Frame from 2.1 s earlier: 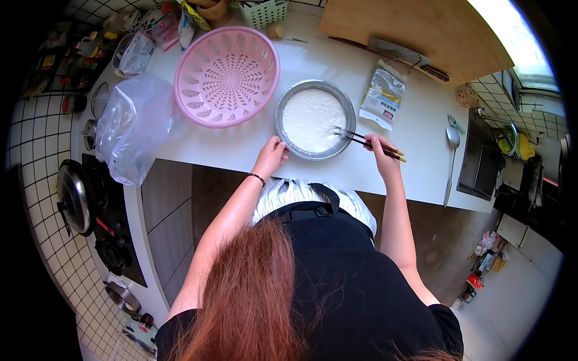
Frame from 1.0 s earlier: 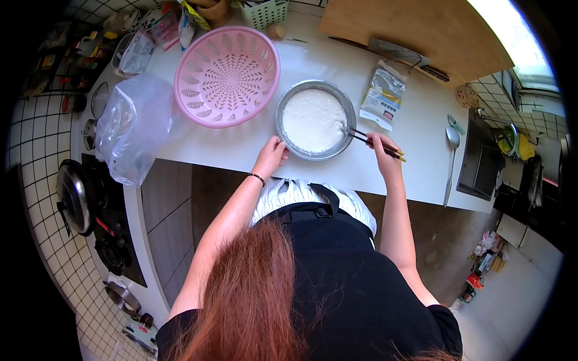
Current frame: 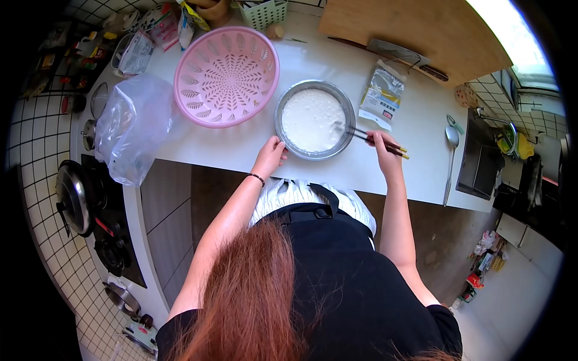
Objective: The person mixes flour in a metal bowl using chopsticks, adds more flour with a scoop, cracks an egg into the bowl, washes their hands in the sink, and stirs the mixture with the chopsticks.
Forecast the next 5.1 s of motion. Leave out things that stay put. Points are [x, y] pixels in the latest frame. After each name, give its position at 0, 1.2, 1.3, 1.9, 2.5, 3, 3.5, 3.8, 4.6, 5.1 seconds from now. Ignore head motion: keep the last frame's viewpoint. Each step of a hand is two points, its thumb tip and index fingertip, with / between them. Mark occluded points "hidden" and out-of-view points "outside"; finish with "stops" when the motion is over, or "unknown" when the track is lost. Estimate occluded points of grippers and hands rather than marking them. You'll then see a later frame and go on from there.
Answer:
pair of dark chopsticks with yellow ends: [377, 141] [371, 138] [373, 135] [376, 131] [366, 140] [344, 142] [368, 127] [326, 126] [359, 129] [354, 124]
right hand: [374, 134]/[368, 135] [371, 133]/[367, 131] [374, 131]/[370, 128] [373, 128]/[369, 126] [367, 133]/[363, 133] [343, 138]/[338, 136] [364, 119]/[360, 121] [324, 121]/[320, 119] [352, 121]/[347, 122] [345, 117]/[340, 119]

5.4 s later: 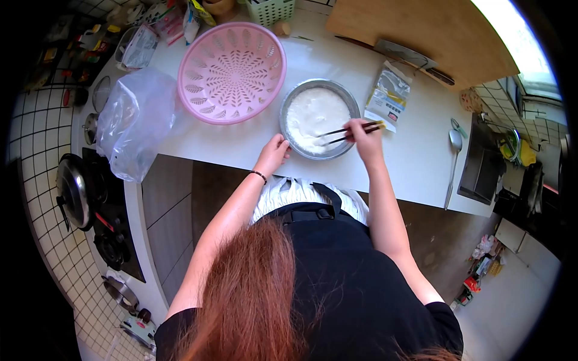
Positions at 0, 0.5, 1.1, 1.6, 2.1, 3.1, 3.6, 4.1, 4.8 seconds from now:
pair of dark chopsticks with yellow ends: [351, 133] [356, 121] [342, 133] [360, 126] [343, 126] [360, 122] [346, 120] [342, 130] [344, 116]
right hand: [350, 120]/[344, 125] [353, 114]/[347, 115] [342, 120]/[335, 126] [354, 118]/[347, 122] [343, 121]/[337, 121] [354, 113]/[347, 117] [348, 117]/[342, 117] [343, 120]/[337, 124] [344, 112]/[339, 111]

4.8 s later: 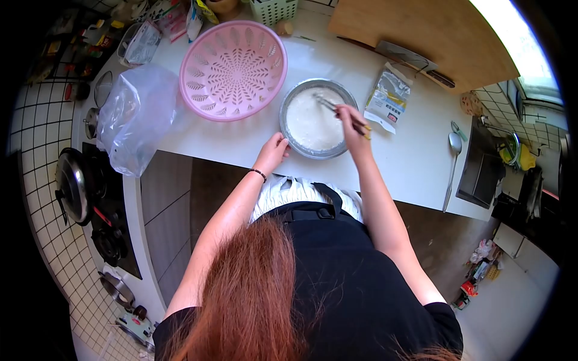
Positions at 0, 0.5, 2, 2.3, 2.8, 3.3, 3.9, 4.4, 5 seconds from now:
pair of dark chopsticks with yellow ends: [344, 116] [356, 123] [369, 128] [337, 139] [354, 127] [347, 126] [347, 141] [356, 147] [362, 146]
translucent plastic bag: [136, 117] [136, 117] [136, 117] [136, 117] [136, 117] [157, 124] [171, 122] [165, 123] [148, 128]
left hand: [286, 140]/[287, 145] [286, 140]/[287, 144] [286, 140]/[287, 144] [278, 137]/[282, 147] [89, 163]/[84, 155] [158, 137]/[162, 121] [170, 99]/[173, 97] [178, 94]/[177, 92] [125, 126]/[130, 118]
right hand: [344, 111]/[339, 111] [353, 120]/[349, 120] [363, 121]/[357, 121] [337, 132]/[331, 134] [358, 123]/[353, 121] [350, 121]/[346, 118] [350, 136]/[346, 133] [357, 145]/[354, 141] [367, 142]/[360, 139]

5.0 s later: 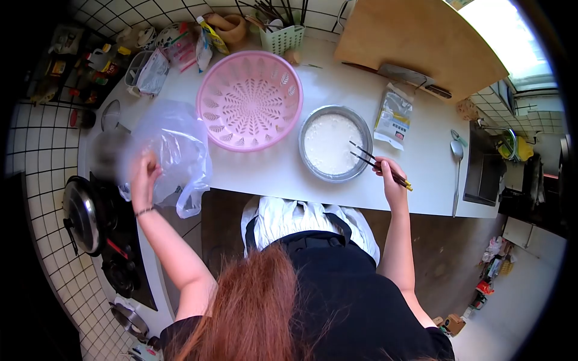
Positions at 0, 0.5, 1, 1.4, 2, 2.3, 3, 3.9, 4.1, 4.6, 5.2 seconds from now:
pair of dark chopsticks with yellow ends: [380, 166] [380, 158] [383, 163] [383, 163] [382, 164] [382, 161] [372, 157] [377, 161] [378, 160] [374, 155] [371, 146]
brown egg: hidden [255, 206] [293, 178] [292, 179] [292, 179] [308, 164] [354, 156] [295, 181] [293, 182] [331, 154] [350, 143]
left hand: [145, 156]/[149, 148] [252, 213]/[251, 195] [300, 178]/[289, 171] [300, 180]/[288, 173] [298, 177]/[286, 172] [301, 163]/[304, 160] [346, 144]/[350, 150] [300, 181]/[289, 177] [301, 183]/[289, 179] [325, 151]/[321, 151] [352, 147]/[343, 136]
right hand: [384, 162]/[377, 160] [381, 153]/[375, 153] [384, 158]/[378, 157] [384, 157]/[377, 157] [384, 160]/[377, 159] [384, 157]/[375, 154] [359, 167]/[351, 147] [362, 166]/[358, 146] [362, 164]/[358, 147] [359, 162]/[353, 144] [357, 152]/[355, 137]

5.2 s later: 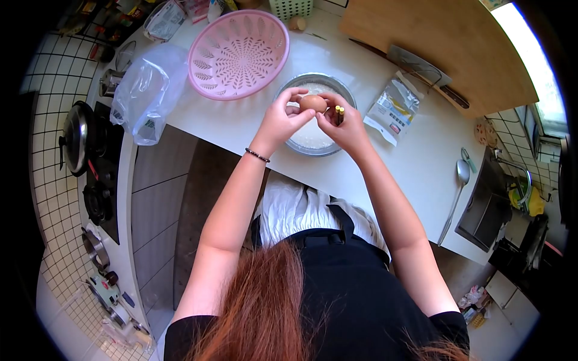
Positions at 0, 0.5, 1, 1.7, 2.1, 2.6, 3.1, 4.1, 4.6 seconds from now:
pair of dark chopsticks with yellow ends: [339, 115] [332, 116] [331, 114] [330, 114] [331, 114] [331, 114] [336, 112] [338, 117] [327, 118]
brown egg: [312, 105] [311, 105] [310, 104] [311, 104] [312, 104] [308, 103] [304, 102] [294, 105] [301, 112]
left hand: [311, 107]/[308, 96] [311, 114]/[308, 93] [312, 113]/[307, 95] [311, 113]/[307, 95] [311, 113]/[308, 93] [304, 112]/[305, 91] [298, 111]/[306, 90] [293, 114]/[293, 95] [303, 120]/[298, 105]

